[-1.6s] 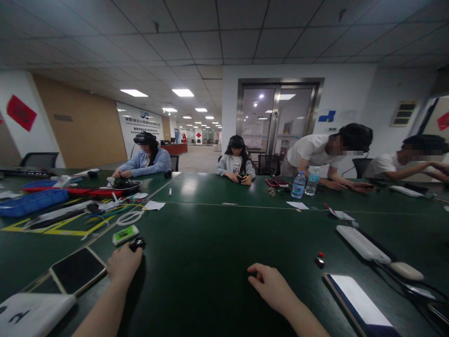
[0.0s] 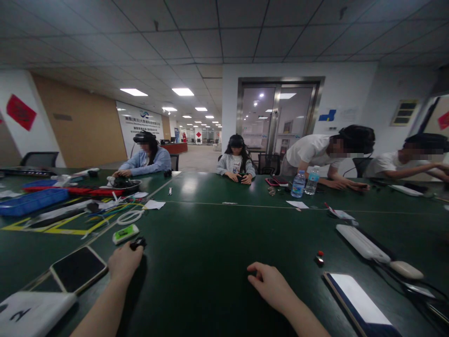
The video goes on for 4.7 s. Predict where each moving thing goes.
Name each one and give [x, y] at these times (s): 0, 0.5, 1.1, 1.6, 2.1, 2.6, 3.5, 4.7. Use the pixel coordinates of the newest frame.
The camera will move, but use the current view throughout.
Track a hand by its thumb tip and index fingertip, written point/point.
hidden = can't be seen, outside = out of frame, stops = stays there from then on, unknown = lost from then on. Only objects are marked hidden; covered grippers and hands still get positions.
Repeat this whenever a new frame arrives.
small black device: [138, 243] [138, 243] [138, 243] [139, 243] [139, 243] [139, 243] [140, 243] [225, 290]
left hand: [139, 246]/[133, 248] [139, 246]/[131, 245] [139, 247]/[131, 245] [139, 247]/[133, 246] [142, 242]/[135, 244] [140, 245]/[135, 244] [143, 245]/[134, 249] [224, 304]/[235, 286]
right hand: [252, 279]/[246, 271] [252, 279]/[246, 271] [252, 279]/[247, 271] [252, 279]/[246, 271] [251, 278]/[246, 270] [251, 278]/[246, 271] [252, 279]/[246, 271] [241, 286]/[237, 291]

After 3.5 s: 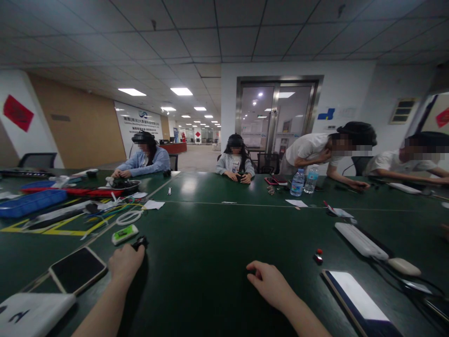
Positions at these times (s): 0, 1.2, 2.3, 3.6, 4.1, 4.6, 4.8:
small black device: [140, 243] [225, 289] stops
small metal part: hidden [235, 292] [235, 280] [253, 252] [250, 252] [248, 256] [247, 256]
left hand: [142, 245]/[134, 249] [223, 303]/[234, 285] [224, 300]/[233, 283] stops
right hand: [251, 278]/[246, 270] [241, 285]/[236, 290] [238, 280]/[235, 276] [251, 259]/[249, 249] [253, 253]/[247, 246] [249, 263]/[247, 250] [249, 263]/[246, 252]

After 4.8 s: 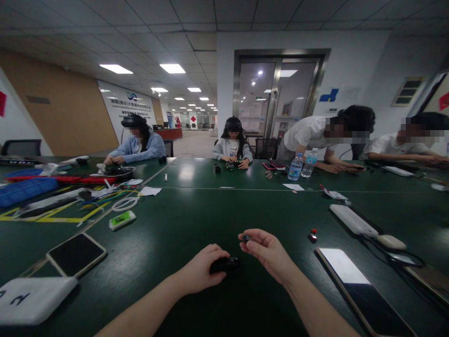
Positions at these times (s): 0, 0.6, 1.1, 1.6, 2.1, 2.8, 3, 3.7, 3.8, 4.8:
small metal part: [245, 238] [249, 236] [249, 236] [247, 239] [234, 254] [230, 267] stops
right hand: [247, 244]/[244, 233] [253, 236]/[246, 233] [250, 241]/[245, 232] [249, 242]/[244, 234] [236, 258]/[233, 251] [234, 272]/[226, 270] stops

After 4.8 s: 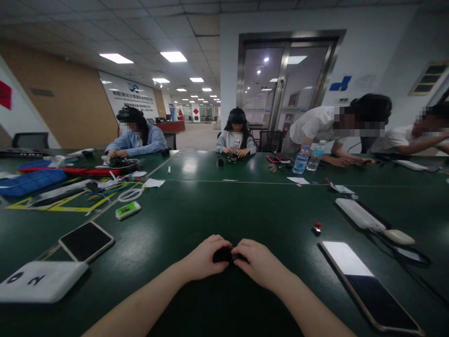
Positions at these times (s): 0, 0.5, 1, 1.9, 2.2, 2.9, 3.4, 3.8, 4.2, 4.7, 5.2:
small black device: [224, 255] [223, 255] [223, 255] [161, 218] [141, 218] [141, 219] [162, 217] [226, 250] stops
small metal part: [234, 257] [232, 258] [233, 258] hidden hidden hidden hidden [234, 251] [235, 255] [270, 214] [269, 217]
left hand: [227, 266]/[234, 251] [226, 266]/[234, 250] [226, 265]/[234, 249] [162, 221]/[159, 217] [143, 219]/[133, 222] [144, 218]/[136, 221] [165, 220]/[158, 218] [226, 258]/[232, 244] [228, 263]/[236, 249] stops
right hand: [236, 262]/[231, 260] [236, 264]/[231, 263] [236, 260]/[229, 259] [248, 241]/[243, 240] [249, 243]/[244, 241] [248, 243]/[243, 242] [248, 244]/[242, 242] [246, 242]/[241, 238] [238, 266]/[233, 257] [268, 216]/[269, 215] [268, 218]/[271, 219]

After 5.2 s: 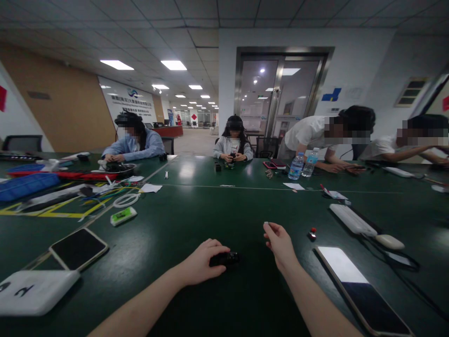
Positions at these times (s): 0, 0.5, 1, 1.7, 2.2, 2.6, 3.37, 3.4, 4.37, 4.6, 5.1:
small black device: [224, 258] [223, 257] [223, 258] [222, 259] [222, 259] [220, 260] [145, 222] [145, 222] [144, 222] [143, 223] [138, 225]
small metal part: [266, 223] [266, 223] [252, 225] [231, 261] [231, 261] [231, 262] hidden hidden hidden hidden hidden
left hand: [225, 270]/[232, 252] [224, 268]/[231, 253] [223, 270]/[232, 251] [223, 269]/[233, 253] [223, 269]/[232, 254] [223, 269]/[231, 254] [145, 225]/[137, 223] [145, 225]/[137, 223] unknown
right hand: [264, 224]/[267, 224] [267, 222]/[268, 224] [253, 229]/[253, 226] [232, 267]/[228, 262] [231, 267]/[228, 262] [231, 271]/[227, 262] [254, 243]/[249, 241] [255, 242]/[250, 241] [263, 232]/[260, 231] [267, 229]/[265, 228] [268, 229]/[265, 229]

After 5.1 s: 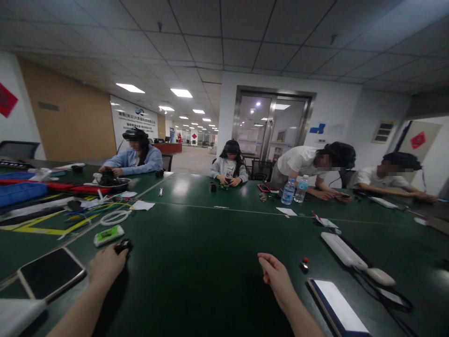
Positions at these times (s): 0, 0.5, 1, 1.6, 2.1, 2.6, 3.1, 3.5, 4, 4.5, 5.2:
small black device: [123, 246] [123, 246] [199, 268] [210, 297] [212, 295] [211, 295] [211, 293] [211, 293] [209, 295] [208, 294] [203, 284]
small metal part: hidden hidden [205, 266] [221, 300] [238, 264] [247, 258] [249, 260] [247, 260] [219, 296] [219, 297] [211, 284]
left hand: [124, 247]/[116, 247] [127, 248]/[120, 249] [197, 277]/[202, 262] [209, 312]/[223, 299] [210, 309]/[224, 291] [209, 308]/[223, 289] [210, 309]/[223, 287] [209, 310]/[223, 286] [210, 312]/[223, 291] [211, 310]/[223, 290] [200, 297]/[212, 278]
right hand: [260, 257]/[257, 257] [259, 258]/[256, 257] [247, 266]/[243, 263] [222, 314]/[216, 301] [238, 271]/[235, 265] [249, 257]/[248, 253] [250, 256]/[249, 256] [248, 259]/[247, 257] [220, 302]/[214, 295] [220, 305]/[215, 299] [227, 293]/[225, 282]

